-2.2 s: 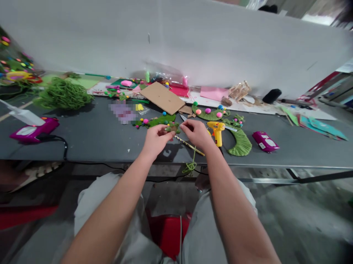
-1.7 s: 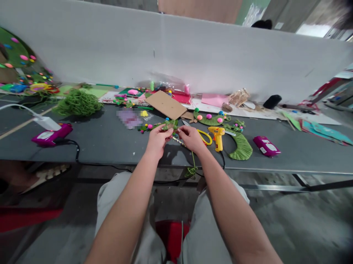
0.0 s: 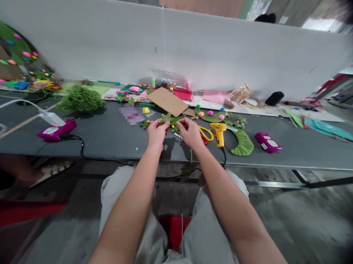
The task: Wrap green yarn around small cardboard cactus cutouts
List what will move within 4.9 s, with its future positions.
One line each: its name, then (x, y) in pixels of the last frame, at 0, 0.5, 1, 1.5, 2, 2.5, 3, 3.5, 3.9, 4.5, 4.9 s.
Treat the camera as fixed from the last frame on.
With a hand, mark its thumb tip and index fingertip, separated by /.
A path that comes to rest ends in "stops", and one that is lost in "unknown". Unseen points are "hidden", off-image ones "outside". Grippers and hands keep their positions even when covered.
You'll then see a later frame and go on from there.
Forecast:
small yarn-wrapped cardboard cutout: (167, 120) (168, 120) (169, 124) (171, 124) (172, 126) (173, 124) (169, 124) (174, 126) (175, 125) (172, 126) (174, 128)
left hand: (170, 122)/(168, 120) (172, 122)/(170, 120) (175, 127)/(174, 125) (175, 125)/(173, 124) (177, 131)/(176, 127) (176, 127)/(174, 126) (174, 127)/(173, 125) (179, 130)/(177, 129) (180, 128)/(177, 126) (176, 131)/(175, 128) (177, 132)/(176, 133)
right hand: (177, 123)/(176, 125) (173, 131)/(171, 134) (180, 125)/(178, 128) (178, 127)/(176, 131) (180, 129)/(178, 131) (178, 125)/(180, 129) (174, 131)/(173, 137) (180, 126)/(182, 131) (178, 122)/(180, 128) (176, 134)/(174, 137) (178, 133)/(178, 136)

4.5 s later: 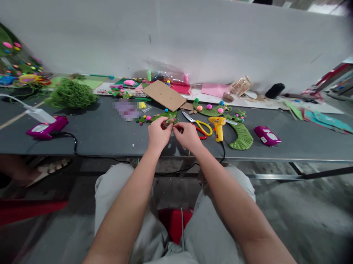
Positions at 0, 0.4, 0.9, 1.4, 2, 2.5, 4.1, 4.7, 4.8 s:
small yarn-wrapped cardboard cutout: (170, 120) (172, 123) (170, 120) (170, 120) (172, 117) (164, 115) (163, 114) (155, 110) (153, 109)
loose green yarn strand: (190, 150) (192, 150) (190, 149) (191, 149) (187, 145) (177, 143) (179, 143) (188, 146) (184, 145)
left hand: (173, 126)/(173, 122) (175, 127)/(174, 128) (177, 124)/(174, 123) (179, 126)/(175, 123) (175, 123)/(172, 121) (164, 121)/(165, 117) (164, 120)/(166, 116) unknown
right hand: (173, 129)/(172, 132) (176, 128)/(176, 131) (174, 123)/(177, 128) (175, 123)/(177, 128) (178, 122)/(181, 126) (194, 115)/(194, 121) (177, 126)/(184, 131) (184, 132)/(186, 137) (188, 126)/(187, 128)

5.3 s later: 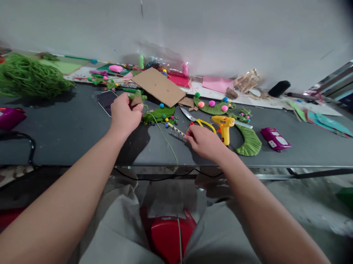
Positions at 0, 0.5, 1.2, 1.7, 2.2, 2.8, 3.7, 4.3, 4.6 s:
small yarn-wrapped cardboard cutout: (137, 98) (149, 103) (149, 106) (146, 106) (150, 108) (150, 105) (157, 106) (174, 118) (175, 119)
red and yellow scissors: (195, 121) (196, 122) (190, 119) (181, 126) (182, 127) (200, 121) (219, 129) stops
striped pencil: (183, 135) (175, 146) stops
loose green yarn strand: (169, 145) (170, 145) (170, 145) (169, 145) (170, 146) (175, 152) stops
left hand: (141, 107)/(139, 105) (152, 112)/(151, 107) (151, 114)/(151, 110) (144, 113)/(146, 109) (148, 115)/(150, 110) (156, 114)/(154, 108) (164, 114)/(161, 108) (183, 126)/(179, 121) (182, 127)/(181, 121)
right hand: (184, 139)/(186, 140) (198, 128)/(200, 127) (196, 131)/(198, 125) (185, 135)/(193, 130) (188, 136)/(194, 132) (203, 129)/(208, 126) (185, 116)/(185, 107) (183, 123)/(185, 125) (186, 120)/(187, 124)

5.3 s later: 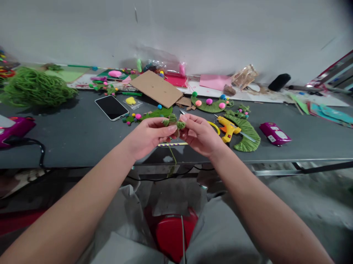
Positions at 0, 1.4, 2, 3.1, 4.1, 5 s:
left hand: (177, 129)/(177, 126) (178, 127)/(177, 124) (175, 124)/(171, 123) (174, 126)/(169, 117) (174, 128)/(173, 127) (171, 127)/(163, 135)
right hand: (180, 116)/(181, 125) (178, 124)/(178, 128) (176, 128)/(173, 131) (177, 127)/(176, 128) (175, 130)/(174, 131) (173, 130)/(172, 133)

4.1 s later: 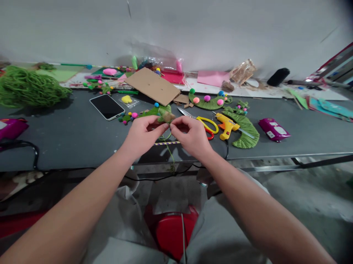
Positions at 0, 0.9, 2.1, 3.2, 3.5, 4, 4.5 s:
small yarn-wrapped cardboard cutout: (166, 117) (164, 119) (173, 116) (161, 107) stops
yellow hot glue gun: (228, 125) (228, 125) (230, 118) (200, 115) stops
left hand: (171, 126)/(170, 125) (168, 125)/(160, 134) (179, 121)/(173, 128) (169, 113)/(163, 121) stops
right hand: (172, 128)/(171, 130) (170, 128)/(169, 132) (230, 123)/(235, 121) (192, 130)/(192, 127) stops

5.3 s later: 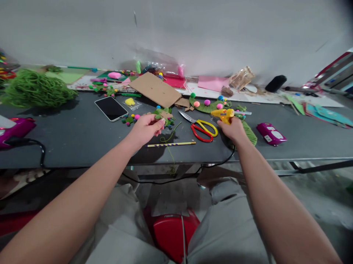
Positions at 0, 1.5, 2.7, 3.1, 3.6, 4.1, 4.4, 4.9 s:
small yarn-wrapped cardboard cutout: (164, 115) (163, 110) (154, 111) (156, 111) (158, 112) (160, 113) stops
right hand: (218, 122)/(221, 121) (167, 119)/(169, 138) (157, 120)/(160, 140) (161, 119)/(162, 140) (164, 119)/(165, 139) (168, 119)/(167, 139) (169, 118)/(167, 140) (171, 117)/(167, 140)

